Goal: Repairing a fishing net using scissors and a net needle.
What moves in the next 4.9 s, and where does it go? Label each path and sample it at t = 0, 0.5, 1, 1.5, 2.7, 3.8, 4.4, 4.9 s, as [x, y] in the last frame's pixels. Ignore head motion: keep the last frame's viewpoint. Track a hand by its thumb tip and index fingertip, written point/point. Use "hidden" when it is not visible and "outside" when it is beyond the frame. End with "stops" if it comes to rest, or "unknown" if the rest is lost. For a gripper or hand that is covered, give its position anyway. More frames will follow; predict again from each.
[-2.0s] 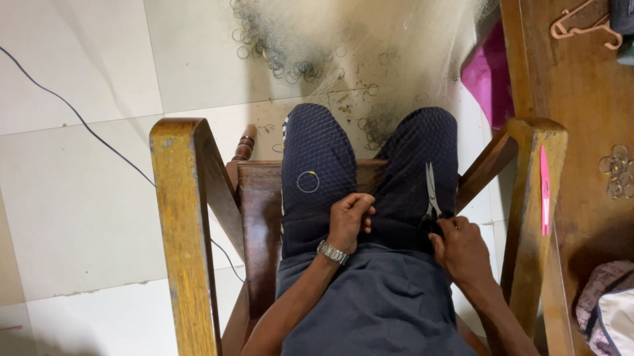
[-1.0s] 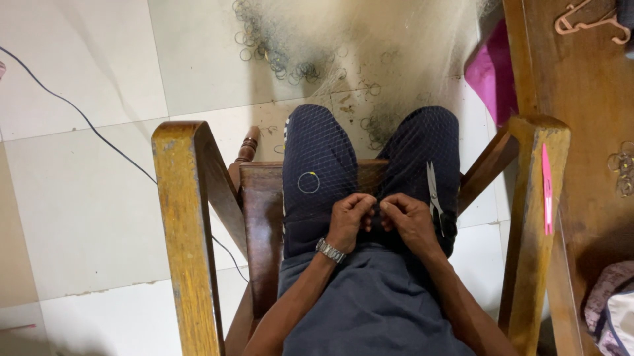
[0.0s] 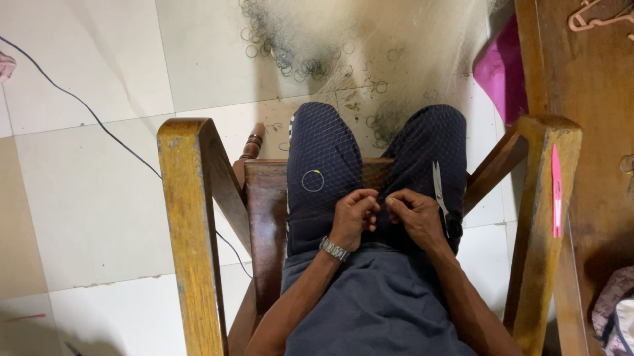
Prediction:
black-handled scissors: [441, 206] [441, 206] [438, 204] [442, 204] [448, 245] [461, 244] [428, 218] [414, 178]
left hand: [374, 198]/[377, 194] [385, 194]/[386, 193] [379, 201]/[381, 200] [375, 200]/[382, 198] [374, 198]/[384, 201] [376, 195]/[379, 198] [367, 202]/[369, 206] [369, 202]/[371, 205]
right hand: [390, 200]/[386, 202] [386, 200]/[383, 202] [434, 228]/[445, 218] [440, 229]/[452, 208] [461, 255]/[434, 251] [464, 275]/[426, 253] [404, 252]/[405, 229] [384, 206]/[395, 185]

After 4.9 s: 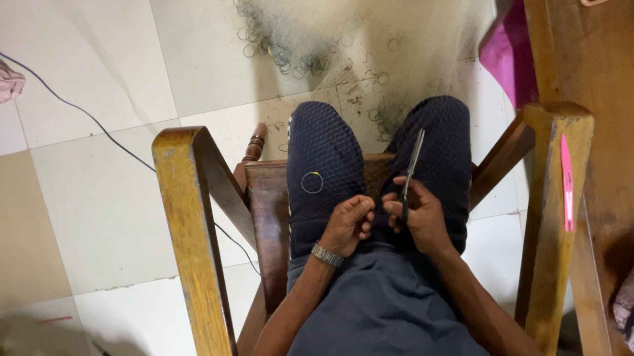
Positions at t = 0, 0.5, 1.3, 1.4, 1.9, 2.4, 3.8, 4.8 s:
black-handled scissors: [408, 180] [412, 243] [396, 233] [396, 231] [392, 220] [409, 215] [394, 226] [396, 231]
right hand: [384, 206]/[395, 184] [409, 276]/[414, 260] [391, 265]/[396, 239] [391, 264]/[395, 236] [394, 253]/[399, 220] [396, 248]/[404, 229] [397, 257]/[399, 232] [400, 266]/[399, 250]

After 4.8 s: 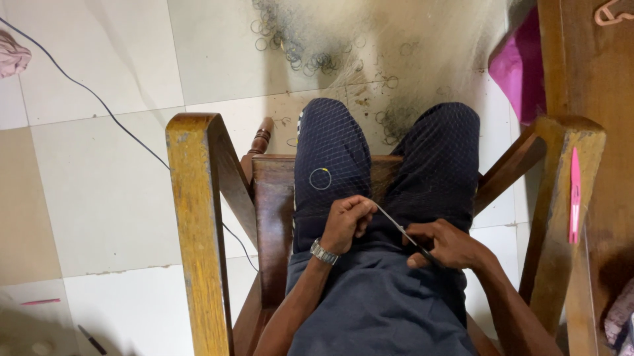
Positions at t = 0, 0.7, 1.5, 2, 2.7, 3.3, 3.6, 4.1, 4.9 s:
black-handled scissors: [403, 231] [394, 233] [386, 225] [401, 238] [384, 224] [435, 218] [487, 208] [467, 247] [463, 265]
translucent fishing net: [398, 79] [396, 78] [395, 78] [396, 78] [394, 76] [405, 64] stops
left hand: [371, 204]/[375, 209] [367, 203]/[371, 208] [369, 207]/[372, 211] [369, 204]/[373, 209] [368, 206]/[372, 211] [319, 205]/[323, 206] [298, 208]/[285, 180] [337, 208]/[330, 186] [261, 209]/[236, 188]
right hand: [405, 266]/[405, 250] [394, 264]/[392, 244] [385, 254]/[385, 234] [401, 270]/[408, 260] [386, 252]/[384, 237] [424, 249]/[422, 227] [448, 224]/[458, 204] [446, 264]/[451, 231] [459, 283]/[457, 250]

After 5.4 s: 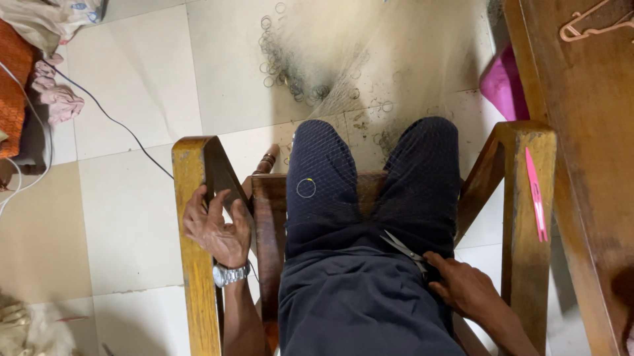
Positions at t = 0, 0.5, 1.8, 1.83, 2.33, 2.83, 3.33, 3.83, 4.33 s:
black-handled scissors: [415, 257] [415, 256] [273, 197] [274, 196] [277, 194] [274, 207] stops
pink net needle: [536, 195] [536, 195] [537, 177] [536, 176] [531, 180] [505, 180] [482, 181] [448, 183] [429, 185]
left hand: [236, 196]/[229, 192] [238, 195]/[232, 192] [274, 206]/[268, 191] [275, 207]/[268, 191] [275, 203]/[270, 193] [277, 208]/[277, 198] [322, 217]/[311, 195] [386, 192]/[391, 184] [408, 183]/[401, 180]
right hand: [433, 287]/[425, 256] [431, 286]/[425, 253] [508, 216]/[547, 183] [505, 214]/[546, 183] [522, 211]/[533, 188] [592, 171]/[541, 200] [471, 203]/[474, 195] [454, 195]/[449, 190] [435, 194]/[431, 191]

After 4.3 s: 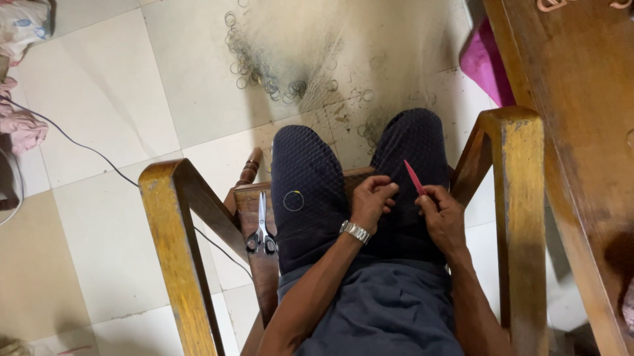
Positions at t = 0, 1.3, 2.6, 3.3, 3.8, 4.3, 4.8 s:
pink net needle: [416, 182] [414, 180] [430, 187] [412, 172] [398, 169] [427, 173] [445, 182]
left hand: [394, 186]/[387, 181] [386, 196]/[383, 186] [388, 209]/[384, 201] [390, 213]/[397, 201] [386, 212]/[386, 210] [385, 207]/[386, 203] [385, 209]/[390, 197]
right hand: [423, 196]/[419, 193] [419, 194]/[416, 191] [432, 203]/[429, 199] [409, 185]/[403, 178] [394, 180]/[389, 173] [424, 188]/[415, 184] [445, 192]/[426, 189]

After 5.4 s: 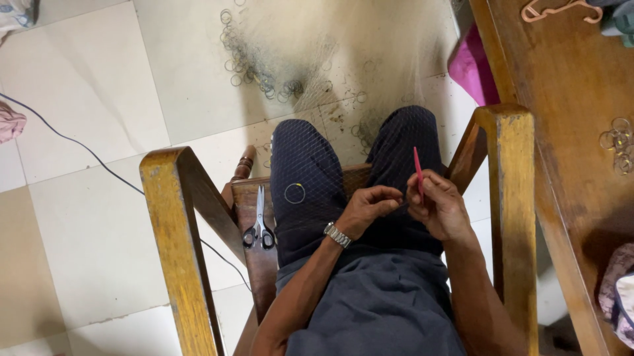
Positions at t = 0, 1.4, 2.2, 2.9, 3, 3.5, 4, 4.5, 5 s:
pink net needle: [419, 175] [428, 201] [426, 210] [421, 209] [425, 207] [430, 201] [427, 202] [460, 184] [422, 199]
left hand: [398, 205]/[401, 195] [383, 192]/[383, 196] stops
right hand: [424, 179]/[411, 181] [437, 214]/[429, 203] [439, 220]/[431, 210] [433, 212]/[436, 213] [436, 210]/[438, 210] [437, 210]/[442, 209] [431, 210]/[435, 216] [454, 191]/[446, 201] [435, 205]/[428, 196]

